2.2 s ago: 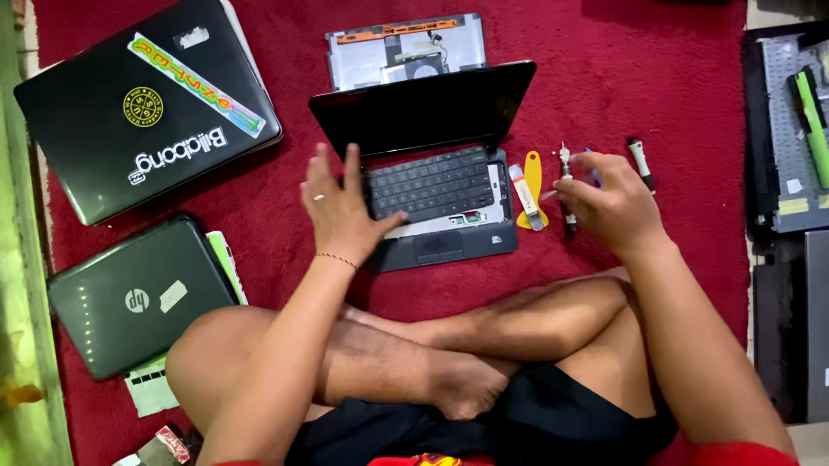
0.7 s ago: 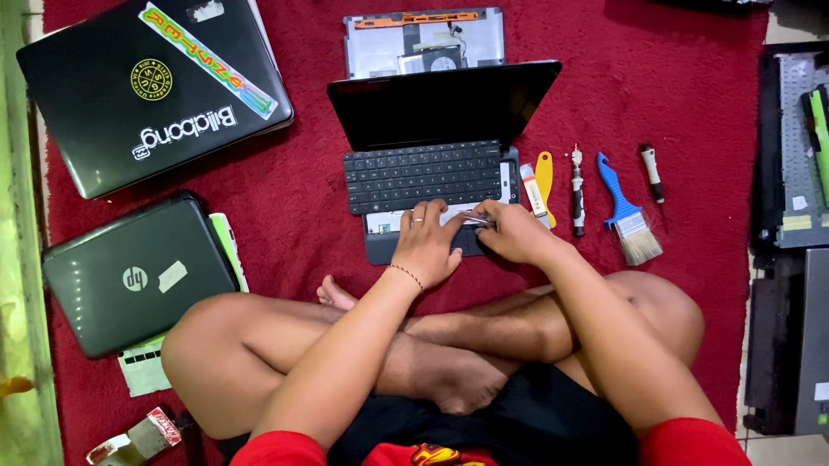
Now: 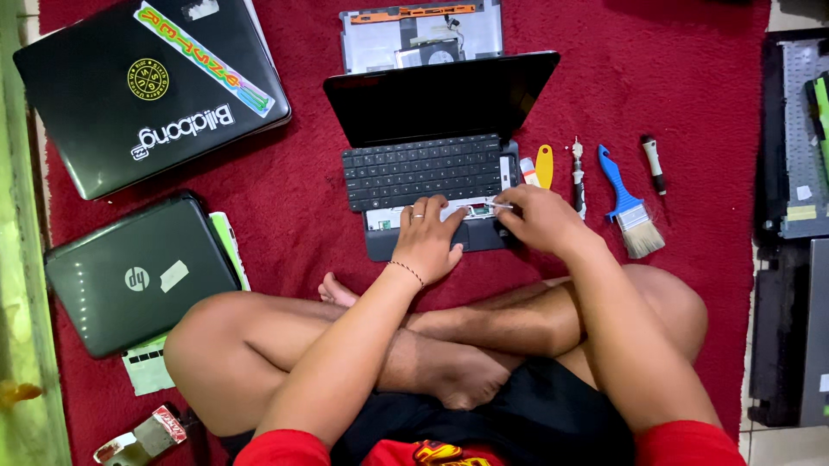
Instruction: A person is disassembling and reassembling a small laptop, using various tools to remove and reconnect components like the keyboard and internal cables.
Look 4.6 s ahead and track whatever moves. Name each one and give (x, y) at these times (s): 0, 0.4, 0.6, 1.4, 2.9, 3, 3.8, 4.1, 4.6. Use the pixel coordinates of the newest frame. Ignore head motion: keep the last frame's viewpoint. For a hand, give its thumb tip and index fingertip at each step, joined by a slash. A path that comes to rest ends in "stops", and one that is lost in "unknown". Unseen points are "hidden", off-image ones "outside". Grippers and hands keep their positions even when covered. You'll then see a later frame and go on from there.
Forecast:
left hand: (460, 247)/(463, 212) (459, 249)/(461, 211) (459, 249)/(460, 211) (459, 248)/(463, 206) (460, 250)/(468, 211) (459, 250)/(469, 210) (468, 252)/(483, 218) (486, 244)/(483, 213) (484, 241)/(488, 221)
right hand: (501, 213)/(496, 203) (503, 216)/(499, 207) (499, 214)/(495, 208) (502, 213)/(499, 212) (503, 218)/(502, 215) (511, 213)/(507, 207) (517, 215)/(517, 213) stops

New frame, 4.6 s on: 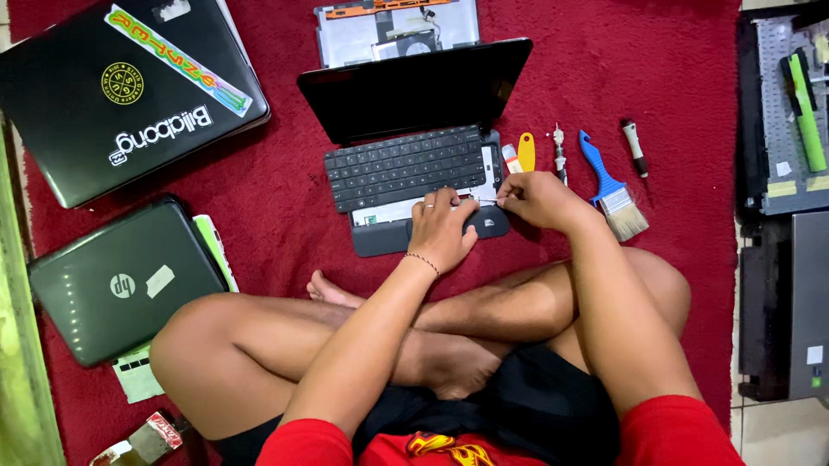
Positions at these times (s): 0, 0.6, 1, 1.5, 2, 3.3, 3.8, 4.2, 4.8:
right hand: (503, 204)/(500, 201) (505, 202)/(501, 200) (505, 204)/(501, 201) (505, 203)/(500, 201) (503, 204)/(503, 202) (506, 201)/(511, 195) (503, 204)/(506, 198) (500, 205)/(505, 203) (534, 180)/(529, 169)

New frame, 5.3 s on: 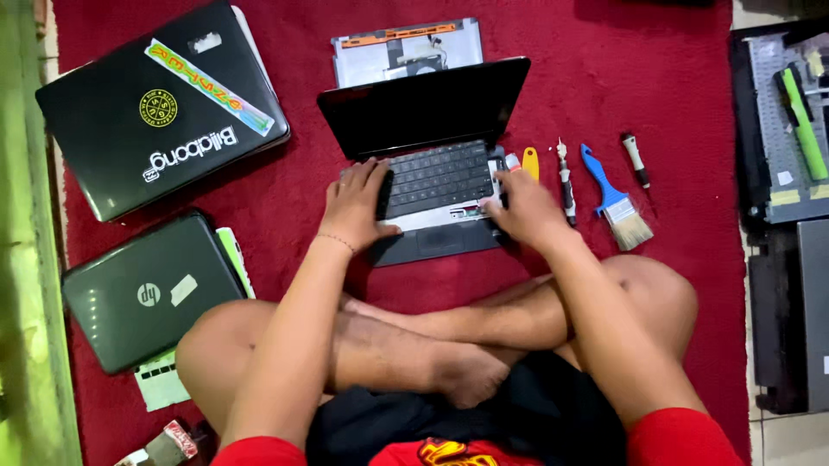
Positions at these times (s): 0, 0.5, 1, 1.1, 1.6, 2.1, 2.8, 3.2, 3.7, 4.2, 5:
black laptop keyboard: (422, 181) (431, 185) (473, 205) (460, 228) (434, 230) (445, 238) (442, 253) stops
left hand: (397, 234)/(387, 163) (403, 235)/(402, 177) (428, 235)/(439, 178) (424, 210)/(439, 205) (419, 222)/(428, 221) (446, 256)/(450, 219) (450, 215)/(440, 220) (470, 208)/(468, 209) stops
right hand: (491, 204)/(496, 174) (514, 198)/(508, 171) (492, 213)/(500, 216) (472, 216)/(470, 196) (458, 253)/(458, 223) (485, 251)/(481, 211) (488, 219)/(485, 214) (485, 212)/(484, 209) (482, 225)/(481, 216) (483, 227)/(485, 220) (482, 213)/(481, 209)

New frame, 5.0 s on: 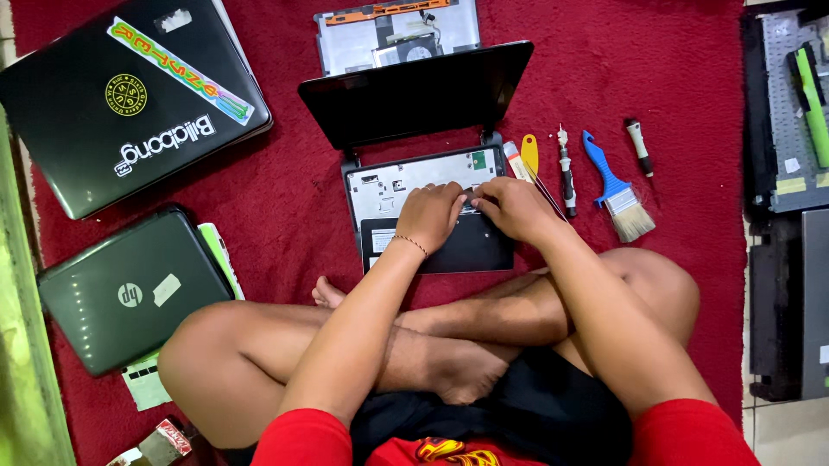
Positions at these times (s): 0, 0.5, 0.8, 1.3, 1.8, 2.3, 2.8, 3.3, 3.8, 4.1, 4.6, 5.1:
black laptop keyboard: (438, 245) (437, 245) (439, 245) (439, 246) (439, 246) (438, 246) (440, 248) (434, 203) (431, 194) stops
left hand: (460, 197)/(460, 199) (461, 198)/(460, 199) (463, 198)/(461, 199) (462, 201)/(461, 201) (462, 199)/(460, 198) (462, 198)/(459, 197) (465, 216)/(454, 176) (363, 225)/(361, 202) (355, 208)/(358, 173) (361, 212)/(363, 176) stops
right hand: (477, 203)/(476, 199) (477, 204)/(477, 202) (477, 206)/(477, 203) (478, 209)/(478, 207) (476, 208)/(477, 204) (476, 206)/(482, 183) (488, 276)/(467, 234) (492, 186)/(502, 158) (504, 188)/(504, 148) (502, 189)/(501, 149) stops

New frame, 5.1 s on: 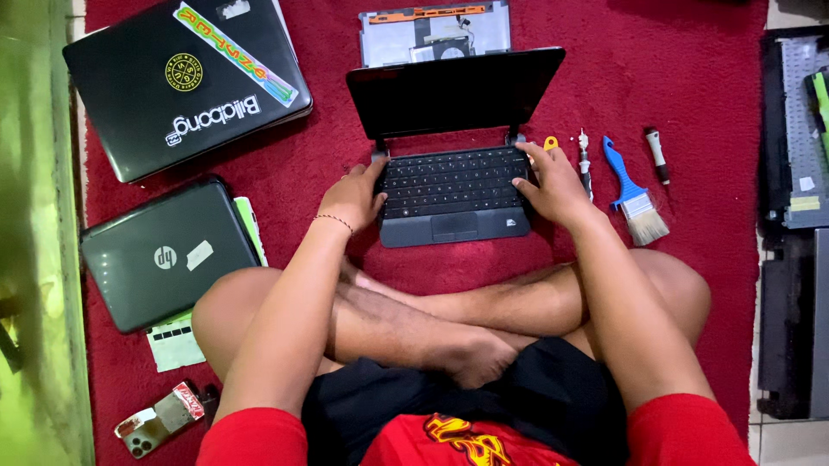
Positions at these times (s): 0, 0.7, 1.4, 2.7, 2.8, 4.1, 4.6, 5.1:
left hand: (383, 196)/(385, 161) (383, 197)/(385, 162) (397, 192)/(403, 181) (422, 215)/(402, 173) (406, 207)/(398, 170) (453, 260)/(437, 209) (442, 223)/(431, 184) (442, 222)/(439, 177)
right hand: (517, 184)/(517, 146) (518, 185)/(520, 148) (507, 194)/(496, 168) (453, 213)/(443, 180) (437, 232)/(429, 206) (492, 228)/(481, 202) (503, 203)/(497, 176) (512, 205)/(510, 164)

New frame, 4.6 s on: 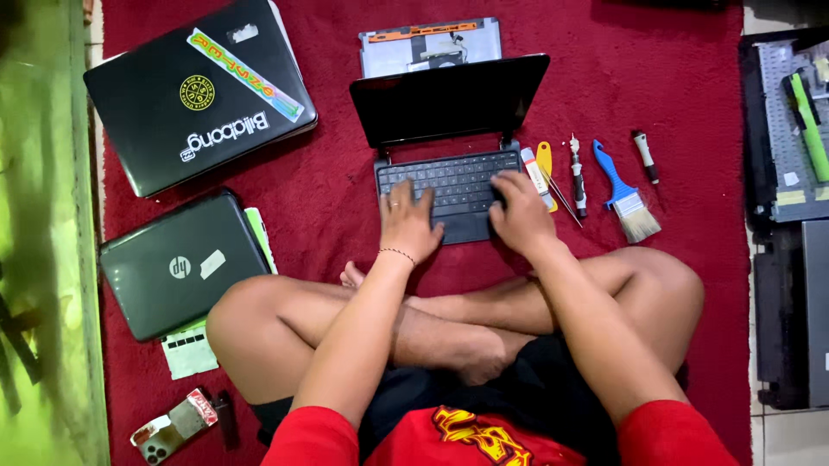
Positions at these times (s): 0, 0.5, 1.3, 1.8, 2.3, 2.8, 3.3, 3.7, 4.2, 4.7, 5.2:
small laptop with white lid: (448, 155) (448, 155) (448, 155) (448, 155) (448, 155) (448, 155) (448, 155) (449, 156) (456, 185) (454, 191) (450, 195)
left hand: (442, 227)/(430, 190) (442, 226)/(437, 184) (431, 201)/(413, 171) (393, 184)/(373, 170) (399, 195)/(378, 184) (389, 189)/(379, 179) (437, 218)/(426, 184) (445, 213)/(434, 175) (452, 216)/(438, 184) (492, 324)/(482, 306) (405, 226)/(374, 195)
right hand: (499, 207)/(492, 181) (508, 208)/(505, 169) (521, 188)/(523, 181) (522, 180)/(524, 178) (511, 178)/(518, 164) (506, 179)/(514, 165) (486, 208)/(493, 166) (448, 116)/(446, 57) (463, 193)/(459, 192) (457, 237)/(458, 235) (460, 240)/(457, 242)

